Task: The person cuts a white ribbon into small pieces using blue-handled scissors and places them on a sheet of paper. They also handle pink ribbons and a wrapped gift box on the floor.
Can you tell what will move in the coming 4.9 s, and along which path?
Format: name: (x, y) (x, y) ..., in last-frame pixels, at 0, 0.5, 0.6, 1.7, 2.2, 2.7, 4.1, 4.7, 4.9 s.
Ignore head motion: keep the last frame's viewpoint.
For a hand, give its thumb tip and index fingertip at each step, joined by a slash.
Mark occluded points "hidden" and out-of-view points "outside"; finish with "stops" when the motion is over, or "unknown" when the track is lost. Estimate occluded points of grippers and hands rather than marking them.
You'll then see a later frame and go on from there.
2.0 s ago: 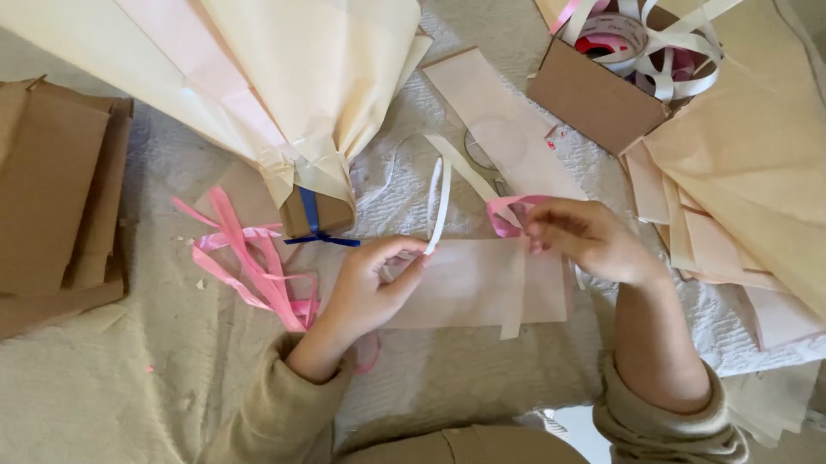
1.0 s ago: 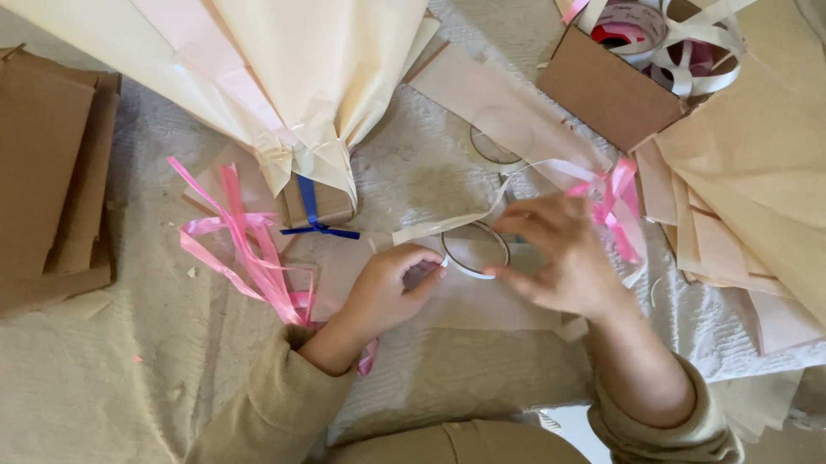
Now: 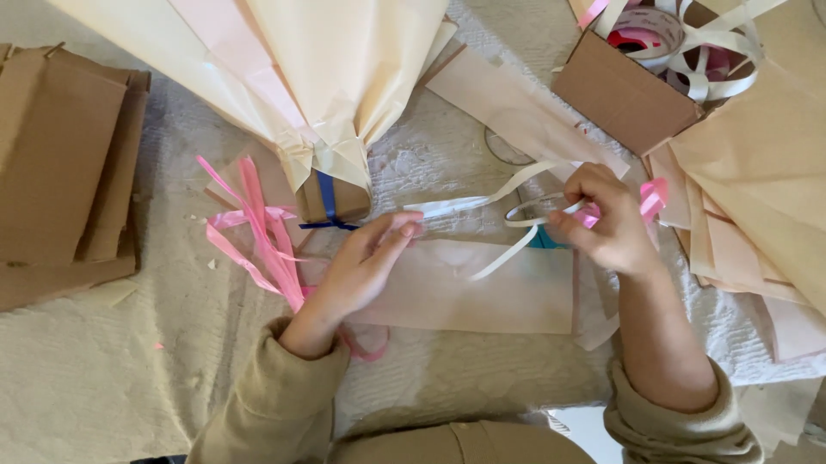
thin roll of white tape: (542, 209) (519, 232) (520, 231) (520, 222) (549, 205) (553, 188) (565, 178) (551, 197) (551, 197)
translucent pale pink paper sheet: (452, 286) (452, 286) (452, 286) (452, 286) (452, 286) (452, 286) (455, 250) (454, 243) (454, 240)
left hand: (408, 227)/(423, 215) (499, 267)/(491, 243) (491, 267)/(489, 242) (478, 269)/(483, 251) (474, 267)/(481, 251) (473, 279)/(474, 263) (453, 259)/(463, 243) (462, 254)/(462, 239) (451, 252)/(456, 239)
right hand: (549, 215)/(572, 210) (506, 254)/(541, 239) (507, 253)/(541, 238) (527, 237)/(553, 229) (592, 194)/(586, 204) (603, 175)/(596, 188) (558, 185)/(571, 169) (562, 282)/(566, 277) (532, 276)/(542, 256)

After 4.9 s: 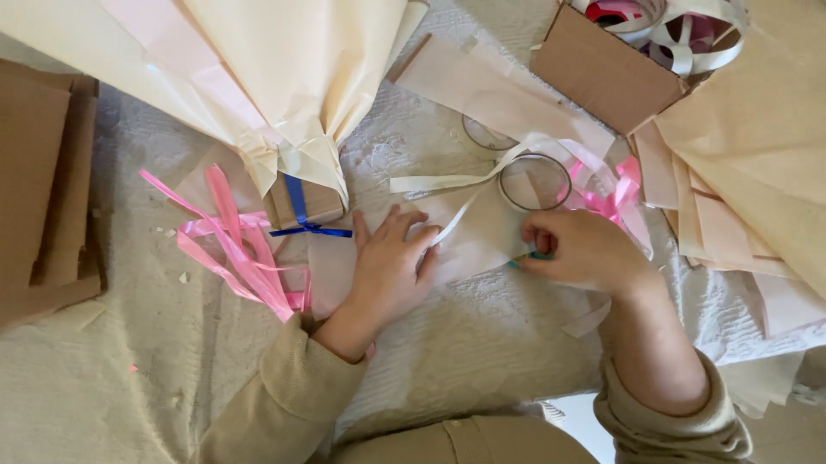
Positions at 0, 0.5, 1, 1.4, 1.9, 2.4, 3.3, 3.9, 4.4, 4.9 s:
thin roll of white tape: (534, 182) (542, 172) (528, 181) (518, 194) (492, 190) stops
blue-handled scissors: (521, 245) (541, 245) (535, 249) (571, 260) (625, 266) (501, 264) (490, 261) (527, 192) (473, 221) (513, 201)
translucent pale pink paper sheet: (435, 240) (442, 245) (439, 251) (434, 256) (434, 255) (435, 251) (435, 251) (435, 251) (435, 251) (428, 256)
strip of white tape: hidden hidden hidden hidden hidden hidden hidden (431, 214) (428, 222) (428, 239)
left hand: (436, 249)/(440, 235) (435, 234)/(445, 223) (427, 240)/(430, 233) (421, 239)/(431, 244) (445, 232)/(449, 232) (426, 221)/(447, 211) (426, 218)/(440, 224) (423, 216)/(440, 225) (436, 226)/(435, 245) (416, 248)/(420, 239)
right hand: (521, 269)/(530, 247) (530, 269)/(536, 231) (529, 273)/(538, 235) (606, 277)/(606, 249) (673, 288)/(674, 249) (595, 280)/(524, 254) (519, 289)/(523, 258) (518, 213)/(537, 201) (475, 255)/(484, 217) (526, 232)/(530, 208)

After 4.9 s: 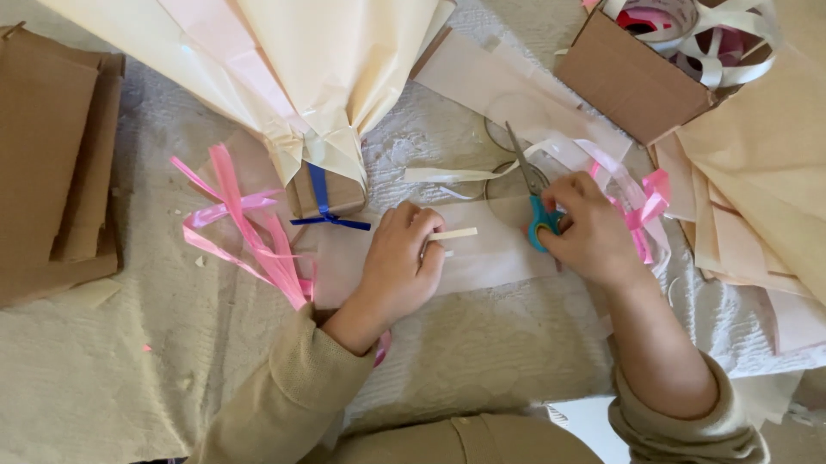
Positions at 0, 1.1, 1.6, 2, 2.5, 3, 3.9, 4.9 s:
long cream ribbon: (538, 147) (538, 147) (538, 147) (538, 147) (538, 147) (538, 147) (538, 147) (571, 146)
blue-handled scissors: (537, 202) (519, 198) stops
translucent pale pink paper sheet: (445, 253) (434, 254) (429, 242) (427, 245) (443, 266) (449, 252) stops
strip of white tape: (447, 236) (495, 219) (616, 161) (497, 235) (486, 243) (468, 187) (570, 183) (484, 245)
left hand: (434, 244)/(439, 235) (467, 274)/(452, 206) (470, 288)/(447, 221) (480, 260)/(478, 222) (464, 210)/(468, 219) (414, 190)/(409, 192) (529, 192)/(514, 201) (437, 245)/(440, 244)
right hand: (542, 235)/(548, 211) (514, 201)/(514, 221) (628, 159)/(624, 180) (500, 229)/(500, 234) (486, 303)/(476, 244) (564, 227)/(537, 179) outside (552, 214)/(554, 186)

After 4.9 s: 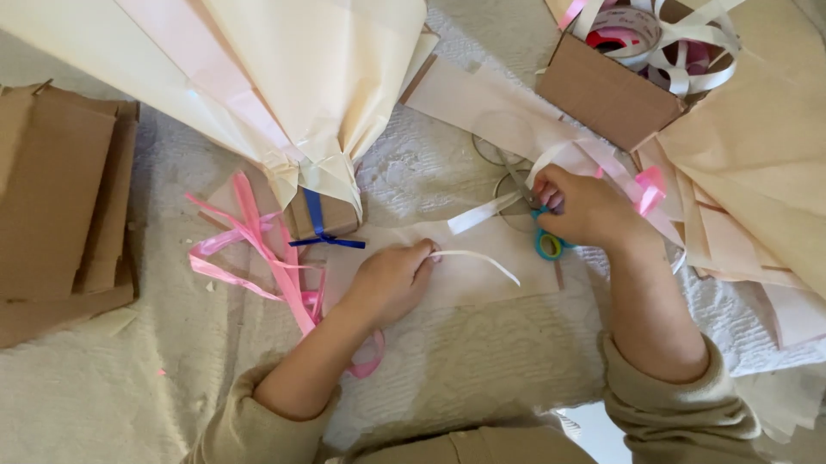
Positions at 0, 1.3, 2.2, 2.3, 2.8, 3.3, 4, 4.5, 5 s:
long cream ribbon: (547, 157) (525, 161) stops
blue-handled scissors: (538, 214) (531, 183) (486, 233) (490, 241) (548, 197) (543, 182) (543, 182) (548, 198) (574, 169)
strip of white tape: (475, 255) (468, 243) (461, 223) (452, 223) (474, 237) (463, 237) (455, 259) (435, 262) (427, 235)
left hand: (430, 258)/(434, 258) (427, 254)/(431, 248) (419, 236)/(433, 241) (417, 233)/(432, 239) (430, 253)/(443, 255) (430, 244)/(443, 238) (445, 262)/(452, 260) (435, 265)/(437, 265) (426, 240)/(428, 246)
right hand: (539, 222)/(540, 196) (524, 195)/(534, 163) (468, 245)/(476, 215) (475, 252)/(480, 226) (538, 187)/(562, 164) (507, 228)/(507, 214) (503, 250)/(492, 209) (550, 227)/(546, 204) (580, 218)/(605, 160)

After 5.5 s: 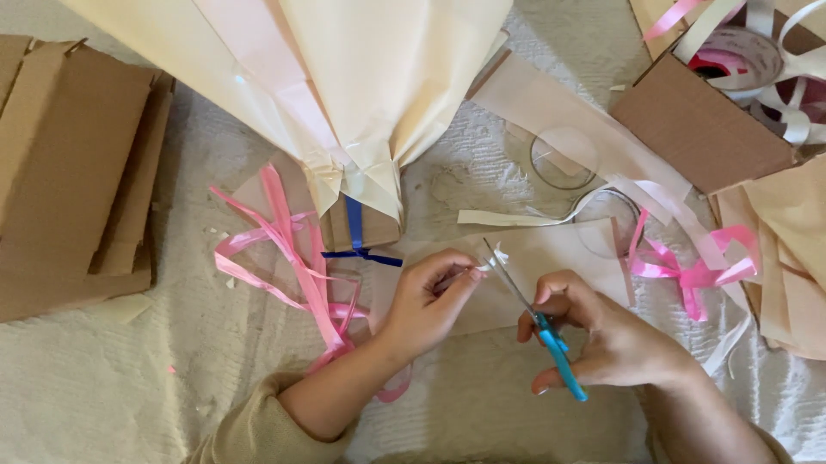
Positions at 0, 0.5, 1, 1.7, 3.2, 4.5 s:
blue-handled scissors: (542, 325) (543, 332) (548, 327) (602, 340) (644, 245) (644, 245)
strip of white tape: (485, 266) (487, 268) (478, 277) (468, 318) (479, 308) (511, 309)
small piece of white tape: hidden hidden (500, 260) (525, 288) (549, 330) (564, 275)
left hand: (480, 271)/(482, 281) (482, 275)/(484, 285) (486, 280)/(491, 284) (468, 324)/(499, 307) (478, 312)/(521, 312) (511, 307)/(530, 301)
right hand: (536, 393)/(542, 311) (535, 404)/(543, 324) (533, 371)/(569, 324) (675, 384)/(579, 333) (557, 319)/(538, 302) (575, 270)/(573, 276)

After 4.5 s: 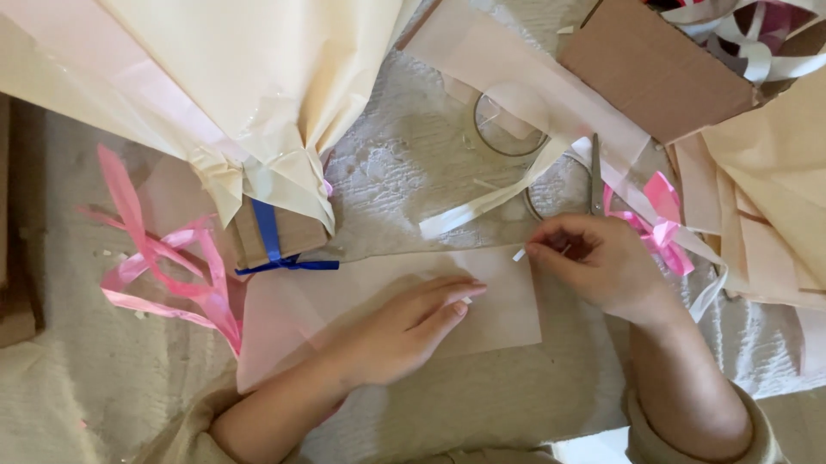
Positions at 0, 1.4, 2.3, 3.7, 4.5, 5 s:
translucent pale pink paper sheet: (391, 309) (392, 317) (390, 321) (442, 260) (454, 280) (454, 280)
strip of white tape: (465, 302) (462, 305) (462, 303) (353, 291) (451, 319) (448, 331)
small piece of white tape: (520, 254) (499, 247) (484, 246) (554, 206) stops
left hand: (463, 302)/(485, 288) (460, 306)/(477, 283) (461, 306)/(478, 285) (320, 289)/(412, 293) (404, 373)/(422, 320) (390, 380)/(436, 310)
right hand: (531, 248)/(530, 254) (508, 249)/(515, 252) (489, 254)/(499, 256) (526, 259)/(517, 236) (497, 272)/(494, 268) (523, 278)/(514, 285)

